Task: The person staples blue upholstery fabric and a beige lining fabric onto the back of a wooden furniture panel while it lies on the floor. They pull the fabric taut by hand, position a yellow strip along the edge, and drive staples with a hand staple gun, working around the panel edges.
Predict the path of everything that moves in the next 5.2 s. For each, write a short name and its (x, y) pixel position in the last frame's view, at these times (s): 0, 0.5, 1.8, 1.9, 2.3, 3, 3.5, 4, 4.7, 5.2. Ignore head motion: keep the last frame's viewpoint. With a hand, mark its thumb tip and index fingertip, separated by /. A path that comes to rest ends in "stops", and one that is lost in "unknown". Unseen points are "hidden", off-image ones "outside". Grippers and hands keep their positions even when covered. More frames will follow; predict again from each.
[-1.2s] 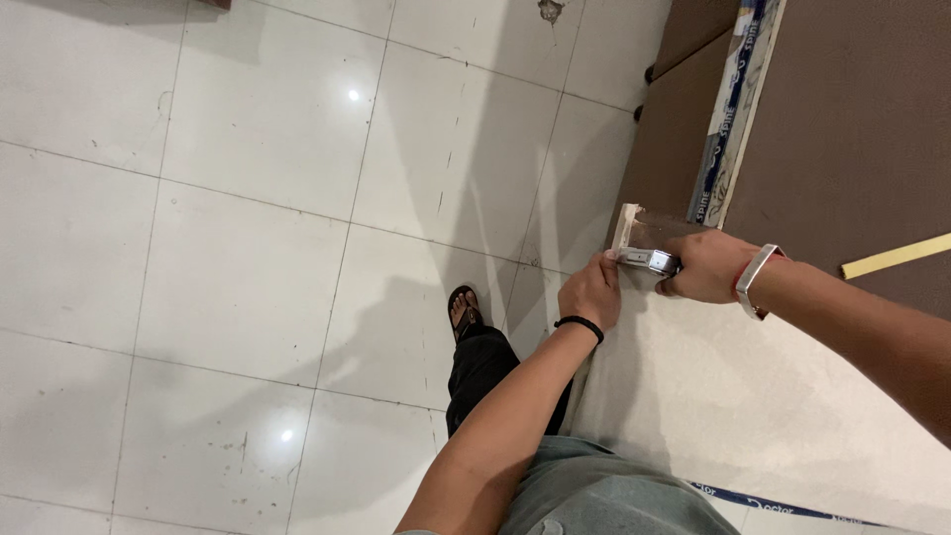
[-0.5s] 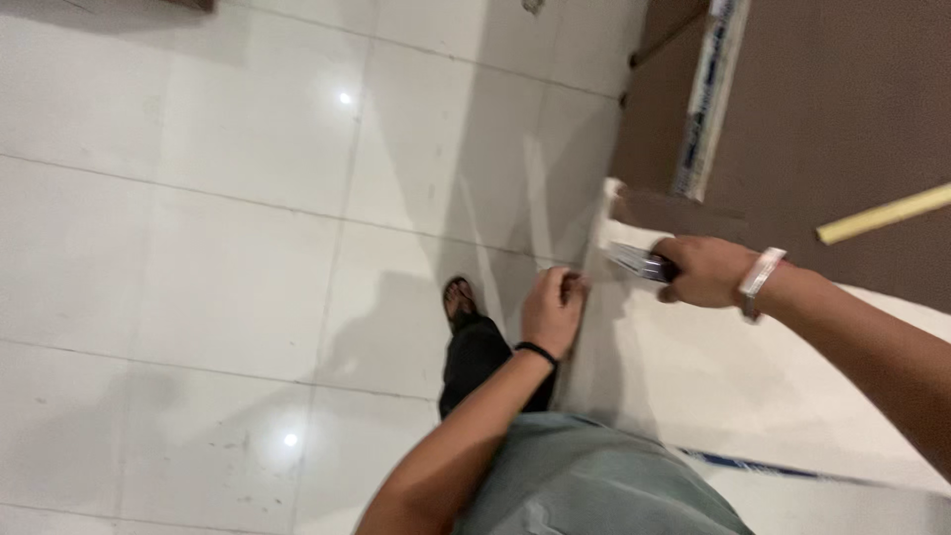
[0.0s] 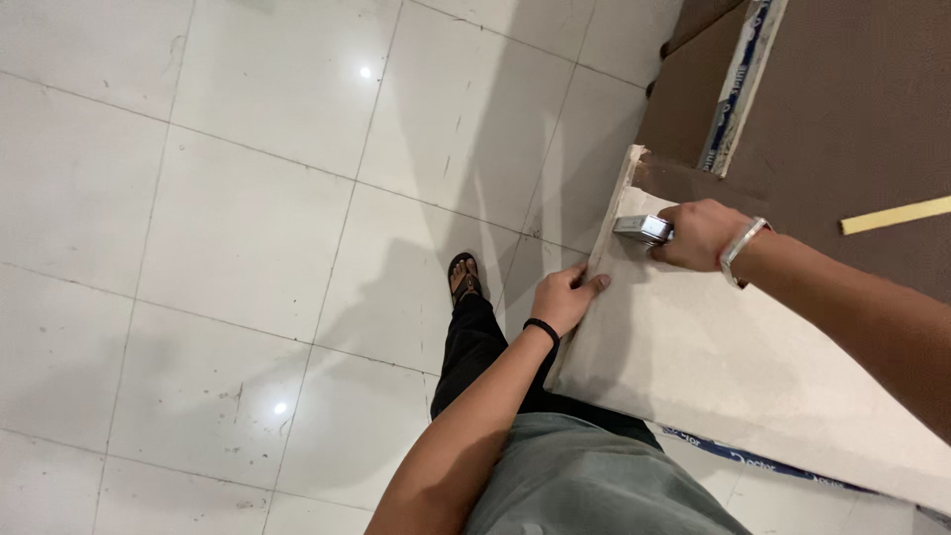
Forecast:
silver staple gun: (643, 229) (641, 252) (621, 303) (625, 306) (620, 318) (608, 334) (611, 330) (601, 332) (597, 348) (588, 386)
left hand: (611, 277)/(595, 269) (611, 275)/(594, 263) (595, 317)/(586, 301) (597, 315)/(589, 298) (594, 319)/(585, 302) (598, 331)/(580, 320) (587, 351)/(581, 318) (585, 356)/(574, 321) (582, 352)/(577, 328) (564, 346)/(570, 320)
right hand: (656, 257)/(667, 241) (655, 283)/(663, 266) (639, 330)/(643, 312) (636, 322)/(641, 304) (636, 347)/(645, 332) (626, 359)/(638, 341) (628, 360)/(631, 334) (615, 353)/(625, 337) (615, 369)/(627, 356) (610, 405)/(616, 377)

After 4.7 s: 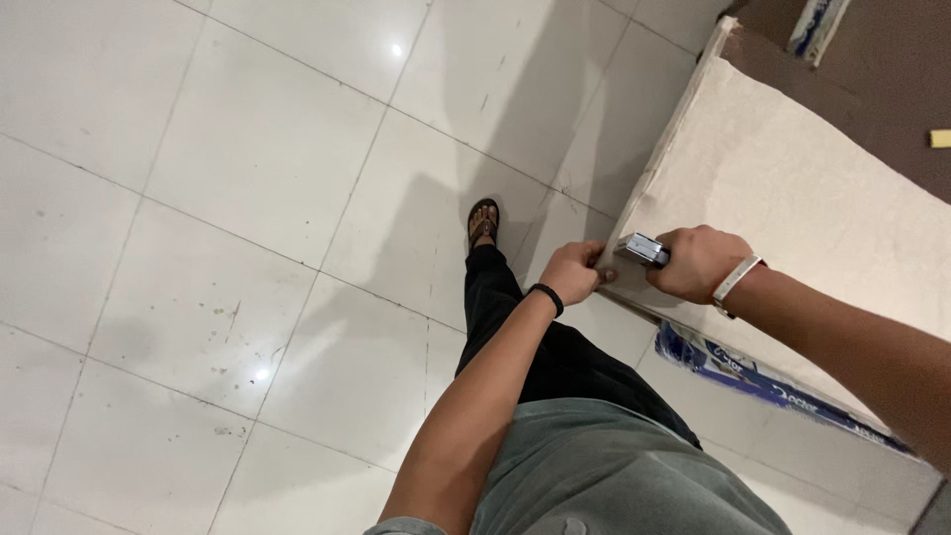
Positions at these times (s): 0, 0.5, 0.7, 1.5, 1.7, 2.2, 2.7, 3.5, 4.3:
silver staple gun: (643, 250) (628, 289) (624, 287) (628, 303) (624, 301) (641, 348) (738, 386) outside outside
left hand: (615, 275)/(611, 254) (596, 268)/(605, 245) (598, 268)/(608, 247) (586, 273)/(621, 251) (596, 268)/(623, 256) (569, 253)/(576, 228) (635, 356)/(679, 351) (737, 362)/(786, 347) (753, 307)/(790, 276)
right hand: (658, 278)/(670, 271) (647, 317)/(655, 292) (645, 312)/(656, 290) (645, 332)/(656, 314) (642, 326)/(650, 314) (624, 378)/(646, 356) (694, 393)/(720, 386) (825, 401)/(851, 407) (666, 417)/(642, 418)

